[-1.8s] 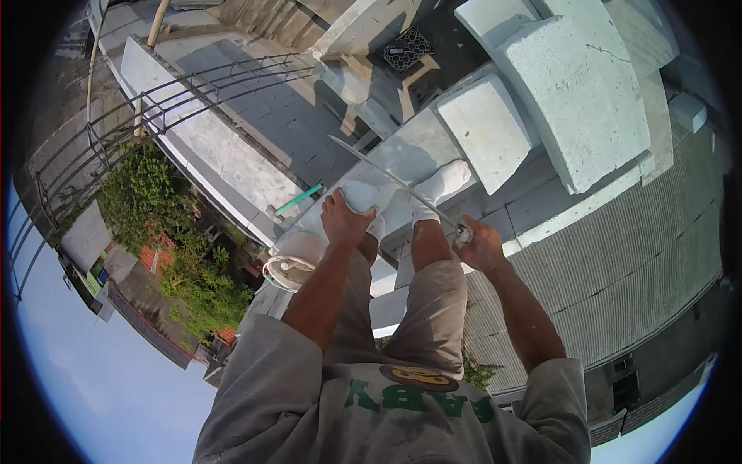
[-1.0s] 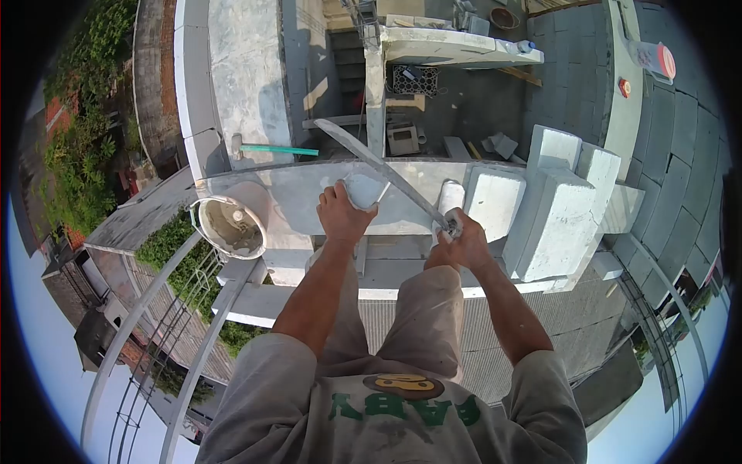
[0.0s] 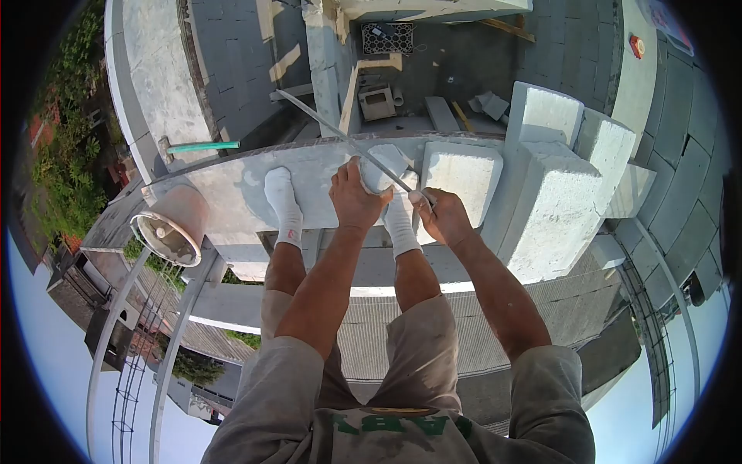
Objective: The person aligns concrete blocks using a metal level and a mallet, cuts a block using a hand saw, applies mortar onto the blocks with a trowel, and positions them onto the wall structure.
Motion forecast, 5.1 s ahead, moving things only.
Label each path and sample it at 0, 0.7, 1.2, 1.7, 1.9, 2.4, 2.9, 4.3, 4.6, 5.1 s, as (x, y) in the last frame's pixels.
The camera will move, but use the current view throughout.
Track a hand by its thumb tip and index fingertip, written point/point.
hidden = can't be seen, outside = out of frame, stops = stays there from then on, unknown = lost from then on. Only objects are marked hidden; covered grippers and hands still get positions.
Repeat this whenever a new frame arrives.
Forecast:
long metal machete blade: (354, 146) (351, 143) (330, 164) (356, 120) (372, 144) (349, 154) (322, 177) (407, 142) (400, 151) (571, 235)
right hand: (410, 200)/(423, 205) (414, 212)/(421, 216) (415, 216)/(422, 215) (429, 198)/(427, 205) (420, 195)/(430, 205) (410, 208)/(423, 211) (409, 217)/(421, 215) (437, 178)/(449, 193) (434, 184)/(445, 195) (540, 266)/(536, 279)

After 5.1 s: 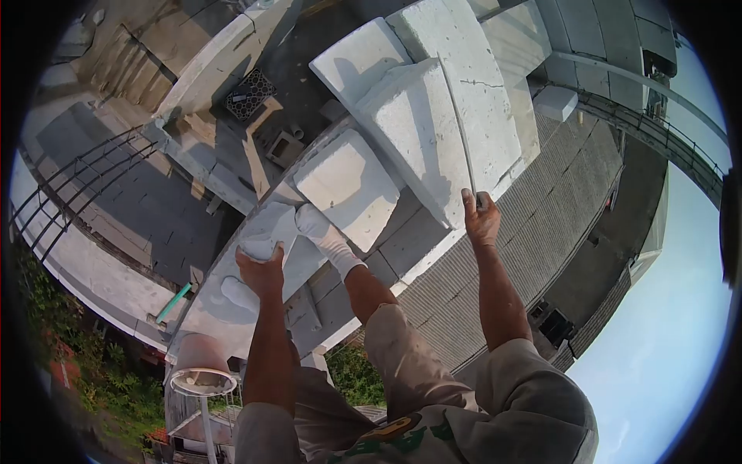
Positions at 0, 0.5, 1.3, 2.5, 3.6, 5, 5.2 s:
small white concrete block: (267, 232) (274, 231) (225, 349) (288, 432) (255, 429) (221, 409) (226, 412)
long metal machete blade: (463, 139) (481, 93) (485, 133) hidden hidden hidden hidden
white mortar bucket: (202, 368) (202, 368) (202, 368) (202, 368) (191, 413) (115, 326) (115, 326)
wooden-handled trowel: (196, 379) (196, 379) (196, 379) (196, 379) (196, 379) (118, 274) (117, 277)
left hand: (279, 248)/(243, 244) (289, 244)/(252, 241) (248, 351)/(217, 349) (293, 443)/(313, 431) (260, 440)/(279, 433) (235, 423)/(235, 411) (241, 426)/(240, 414)
right hand: (462, 192)/(474, 203) (487, 134)/(499, 137) (399, 221)/(404, 193) (187, 405)/(178, 392) (189, 427)/(184, 417) (119, 314)/(110, 307) (118, 317)/(114, 309)

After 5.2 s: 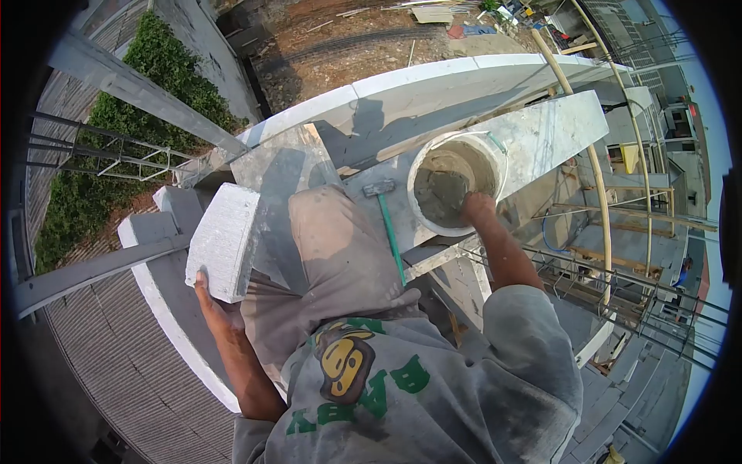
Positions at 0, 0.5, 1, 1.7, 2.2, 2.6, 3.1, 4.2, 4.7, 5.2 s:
small white concrete block: (224, 241) (228, 268) (216, 279) (236, 234) (307, 170) (374, 134) (379, 125) (397, 167) (367, 164) (356, 172)
wooden-handled trowel: (453, 194) (435, 202) (443, 192) (453, 202) (456, 172) (415, 153) (416, 157) (425, 147) (462, 144) (409, 178)
left hand: (197, 275)/(205, 262) (206, 307)/(211, 289) (201, 321)/(208, 299) (211, 280)/(228, 258) (266, 213)/(300, 195) (339, 175)/(369, 159) (355, 162)/(382, 149) (351, 199)/(396, 201) (324, 201)/(371, 197) (327, 199)/(373, 193)
right hand: (466, 209)/(469, 205) (449, 230)/(450, 225) (445, 225)/(450, 217) (453, 234)/(452, 236) (446, 228)/(444, 219) (406, 230)/(413, 209) (390, 244)/(414, 220) (429, 198)/(445, 181) (453, 220)/(459, 206) (447, 229)/(439, 244)

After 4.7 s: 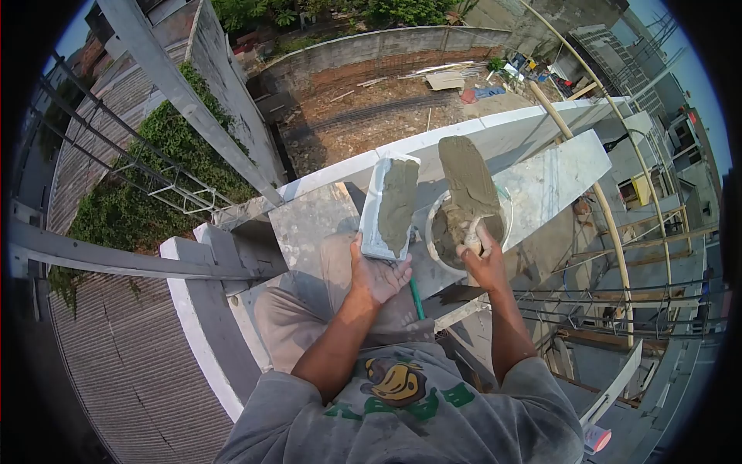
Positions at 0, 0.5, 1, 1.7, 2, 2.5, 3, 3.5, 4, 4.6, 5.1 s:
small white concrete block: (390, 205) (381, 211) (380, 199) (387, 212) (380, 215) (373, 215) (375, 212) (404, 217) (438, 222) stops
wooden-handled trowel: (471, 195) (426, 231) (445, 271) (449, 234) (466, 248) (446, 239) (471, 249) (488, 250) (505, 217) (503, 230) (490, 218)
left hand: (356, 234)/(393, 233) (358, 231)/(395, 230) (358, 222)/(390, 219) (356, 228)/(385, 235) (352, 229)/(384, 236) (337, 230)/(370, 239) (344, 228)/(369, 241) (365, 226)/(379, 230) (391, 224)/(413, 227) (395, 220)/(413, 228) (387, 222)/(411, 225)
right hand: (461, 247)/(465, 237) (454, 248)/(450, 266) (475, 285)/(472, 298) (455, 251)/(456, 245) (466, 256)/(477, 253) (447, 250)/(453, 247) (469, 273)/(473, 276) (480, 272)/(481, 273) (497, 250)/(507, 249) (493, 257)/(503, 256) (494, 245)/(504, 244)

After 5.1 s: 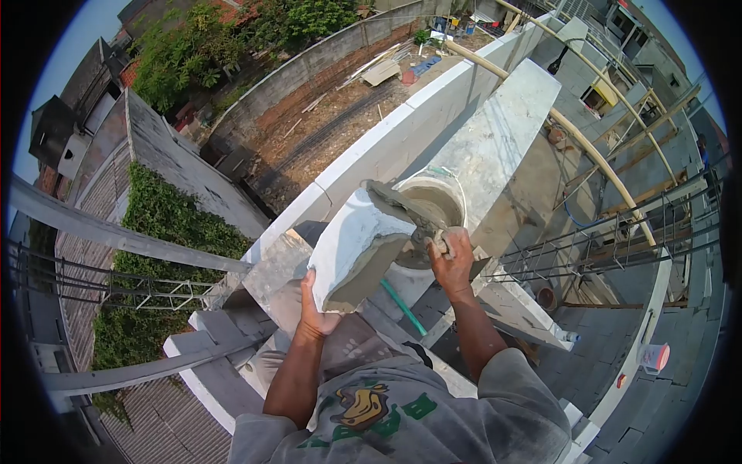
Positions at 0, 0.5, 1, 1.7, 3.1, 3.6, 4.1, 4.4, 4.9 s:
small white concrete block: (361, 245) (348, 241) (379, 254) (233, 343) (135, 356) (149, 330) (167, 322) stops
wooden-handled trowel: (415, 218) (429, 220) (436, 214) (414, 247) hidden hidden hidden hidden hidden
left hand: (306, 271)/(338, 260) (304, 268)/(335, 258) (326, 267)/(352, 262) (221, 390)/(230, 363) (126, 370)/(127, 381) (140, 330)/(136, 343) (160, 319)/(153, 333) (163, 318)/(152, 330) (168, 325)/(159, 338)
right hand: (431, 244)/(441, 239) (444, 254)/(455, 250) (435, 254)/(438, 255) (414, 228)/(423, 222) (325, 274)/(327, 258) (334, 271)/(334, 254) (332, 269)/(332, 255) (334, 266)/(332, 254) (329, 270)/(329, 255)

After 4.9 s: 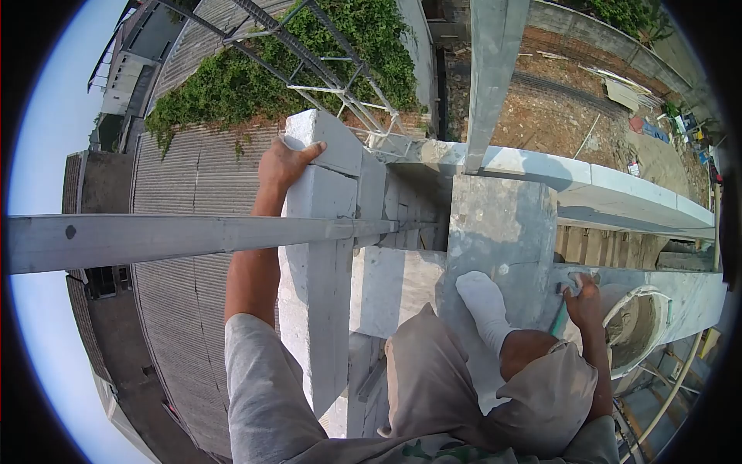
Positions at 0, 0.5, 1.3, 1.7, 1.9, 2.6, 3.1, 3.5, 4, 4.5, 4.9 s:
small white concrete block: (325, 142) (328, 141) (326, 140) (326, 141) (326, 141) (326, 141) (322, 142) (321, 141) (323, 141) (311, 134) (312, 136)
right hand: (566, 291)/(578, 276) (570, 289)/(579, 276) (573, 291)/(580, 279) (567, 287)/(575, 275) (571, 288)/(580, 275) (563, 284)/(572, 271) (478, 215)/(482, 191) (475, 234)/(483, 213) (407, 179)/(414, 162) (313, 128)/(324, 107) (316, 127)/(327, 110)

